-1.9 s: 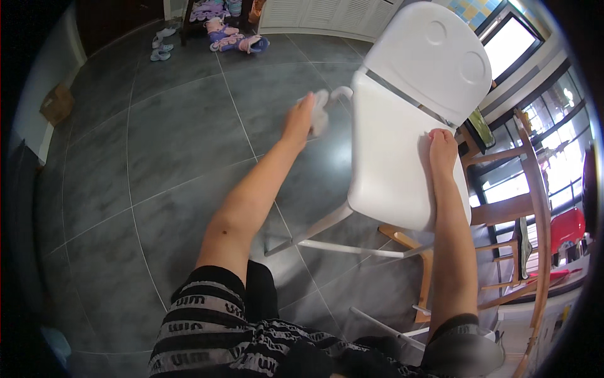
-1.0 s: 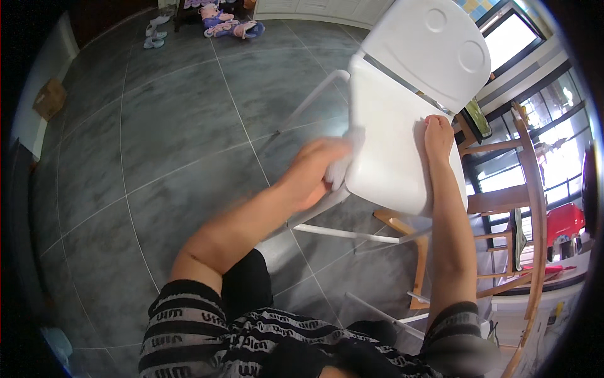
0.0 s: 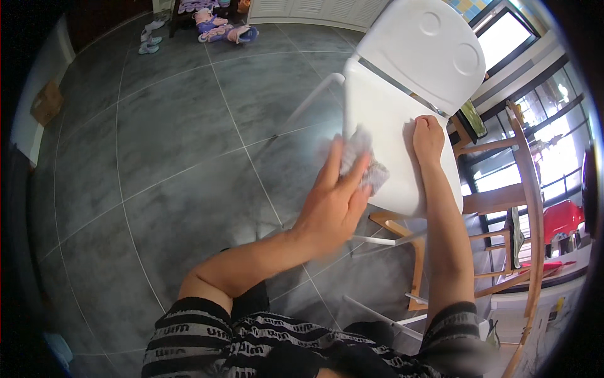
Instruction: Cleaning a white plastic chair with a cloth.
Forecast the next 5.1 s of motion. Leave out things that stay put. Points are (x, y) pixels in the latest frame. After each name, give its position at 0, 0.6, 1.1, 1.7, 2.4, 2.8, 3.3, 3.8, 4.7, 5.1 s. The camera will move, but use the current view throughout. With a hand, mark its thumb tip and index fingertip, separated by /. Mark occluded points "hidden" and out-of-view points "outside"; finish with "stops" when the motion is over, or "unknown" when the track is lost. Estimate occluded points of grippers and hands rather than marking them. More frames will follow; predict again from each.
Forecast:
light gray cleaning cloth: (361, 159) (357, 129) (352, 121) (332, 78) (343, 83) (345, 146) (371, 203) (376, 162) (370, 122) (387, 227)
left hand: (365, 188)/(358, 154) (350, 136)/(348, 138) (354, 141)/(347, 141) (332, 85)/(330, 86) (352, 87)/(354, 92) (345, 144)/(358, 145) (382, 216)/(381, 212) (368, 193)/(366, 179) (363, 128)/(356, 128) (384, 238)/(377, 235)
right hand: (423, 119)/(419, 121) (421, 118)/(417, 120) (421, 118)/(416, 120) (419, 118)/(415, 119) (419, 117)/(415, 120) (413, 116)/(413, 119) (408, 128)/(415, 131) (407, 121)/(412, 128) (398, 125)/(405, 125) (401, 125)/(409, 124)

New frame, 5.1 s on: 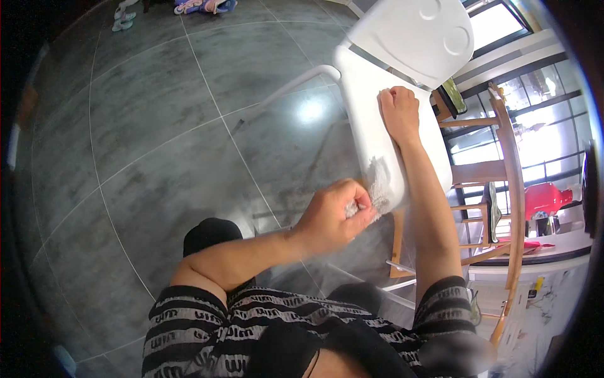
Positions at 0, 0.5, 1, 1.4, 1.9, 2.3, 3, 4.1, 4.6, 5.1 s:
light gray cleaning cloth: (375, 192) (368, 167) (351, 147) (345, 159) (336, 107) (350, 180) (348, 168) (340, 104) (337, 92) (332, 65)
left hand: (372, 203)/(364, 199) (372, 173)/(363, 170) (361, 134)/(364, 128) (356, 139)/(364, 139) (346, 96)/(351, 98) (370, 194)/(369, 175) (355, 159)/(359, 152) (341, 81)/(349, 87) (343, 71)/(349, 79) (345, 60)/(344, 69)

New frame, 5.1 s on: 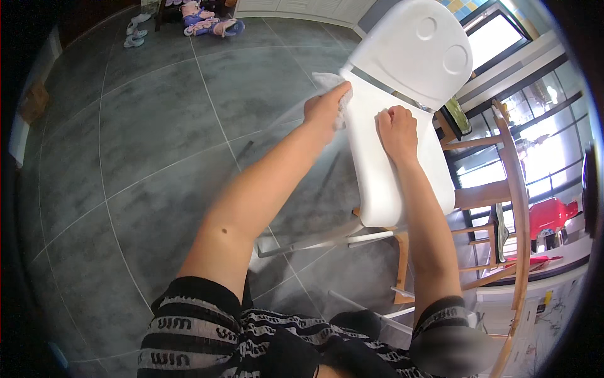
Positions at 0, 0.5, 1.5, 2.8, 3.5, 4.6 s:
light gray cleaning cloth: (335, 94) (349, 129) (355, 93) (326, 89) (353, 167) (365, 165)
left hand: (348, 89)/(347, 98) (351, 101)/(355, 105) (363, 103)/(346, 84) (344, 94)/(329, 90) (367, 153)/(371, 152) (360, 187)/(362, 173)

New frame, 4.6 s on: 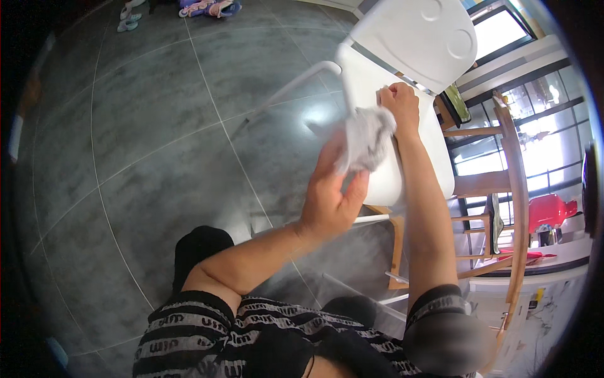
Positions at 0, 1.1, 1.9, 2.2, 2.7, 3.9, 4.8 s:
light gray cleaning cloth: (366, 140) (339, 115) (340, 136) (348, 155) (349, 145) (348, 195) (355, 171)
left hand: (360, 164)/(363, 149) (349, 100)/(353, 100) (348, 112)/(358, 116) (364, 139)/(365, 138) (373, 140)/(357, 131) (330, 200)/(342, 196) (382, 80)/(368, 77)
right hand: (386, 91)/(389, 92) (386, 90)/(390, 91) (386, 89)/(391, 91) (387, 89)/(391, 91) (387, 88)/(391, 91) (395, 78)/(391, 83) (357, 180)/(371, 173)

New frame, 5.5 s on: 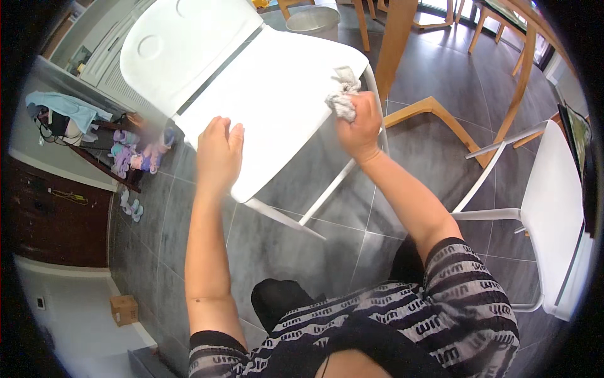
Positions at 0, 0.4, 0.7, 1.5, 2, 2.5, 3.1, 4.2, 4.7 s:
light gray cleaning cloth: (343, 94) (357, 94) (266, 214) (275, 162) (350, 49) (309, 141) (303, 153) (282, 115) (286, 113)
white plastic chair: (248, 93) (248, 93) (248, 93) (248, 93) (246, 94) (216, 128) (215, 121) stops
left hand: (237, 129)/(225, 124) (238, 131)/(225, 124) (231, 134)/(222, 127) (229, 136)/(223, 128) (227, 140)/(207, 130) (177, 151)/(161, 157) (206, 125)/(190, 134) (215, 125)/(201, 137) (218, 121)/(204, 132)
right hand: (330, 120)/(334, 110) (330, 122)/(335, 114) (276, 224)/(275, 210) (290, 152)/(277, 132) (347, 54)/(338, 58) (314, 128)/(300, 127) (289, 167)/(304, 140) (274, 105)/(252, 119) (275, 98)/(263, 115)

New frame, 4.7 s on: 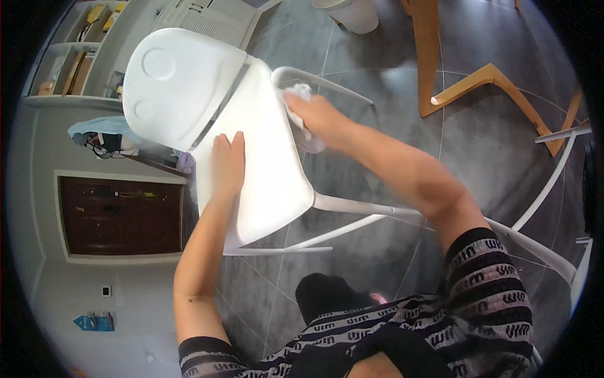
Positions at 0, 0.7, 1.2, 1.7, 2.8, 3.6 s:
light gray cleaning cloth: (302, 115) (266, 104) (268, 80) (306, 150) (289, 103) (299, 145)
right hand: (283, 103)/(280, 121) (275, 119)/(261, 110) (277, 89)/(269, 85) (294, 155)/(279, 161) (278, 91)/(278, 100) (284, 135)/(292, 132)

